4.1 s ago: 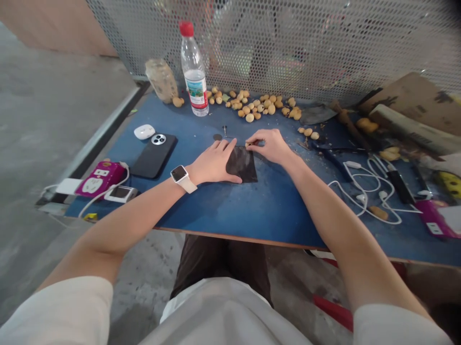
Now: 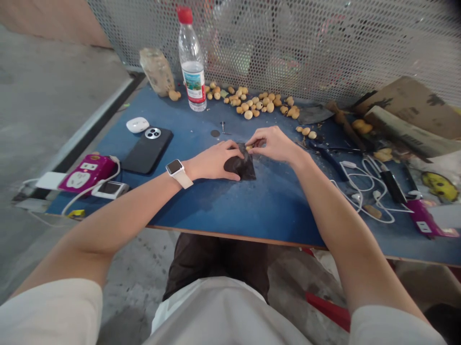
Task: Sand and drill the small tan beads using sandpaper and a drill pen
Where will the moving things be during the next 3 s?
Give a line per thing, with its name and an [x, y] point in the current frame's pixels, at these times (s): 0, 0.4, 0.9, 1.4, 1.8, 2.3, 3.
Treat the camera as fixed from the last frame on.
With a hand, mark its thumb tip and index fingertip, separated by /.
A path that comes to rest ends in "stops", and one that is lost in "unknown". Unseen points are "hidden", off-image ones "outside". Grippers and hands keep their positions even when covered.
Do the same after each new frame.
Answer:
small tan bead: [249, 149] [251, 147] [248, 146] [248, 155] [252, 146] [256, 141] [242, 153]
left hand: [239, 179]/[243, 160] [239, 179]/[243, 160] [240, 178]/[243, 160] [240, 179]/[241, 157] [239, 169]/[235, 152] [240, 173]/[238, 150] [240, 173]/[238, 150]
right hand: [245, 150]/[243, 147] [246, 149]/[246, 146] [244, 149]/[243, 146] [244, 162]/[245, 158] [249, 152]/[249, 139] [257, 145]/[252, 134] [242, 155]/[234, 153]

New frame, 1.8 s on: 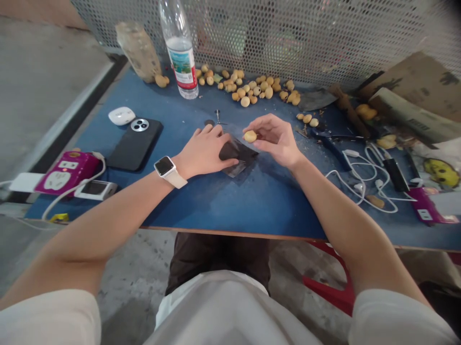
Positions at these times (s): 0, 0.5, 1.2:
small tan bead: [250, 136] [255, 131] [240, 144]
right hand: [247, 144]/[247, 129] [255, 135]/[250, 123] [239, 146]/[231, 145]

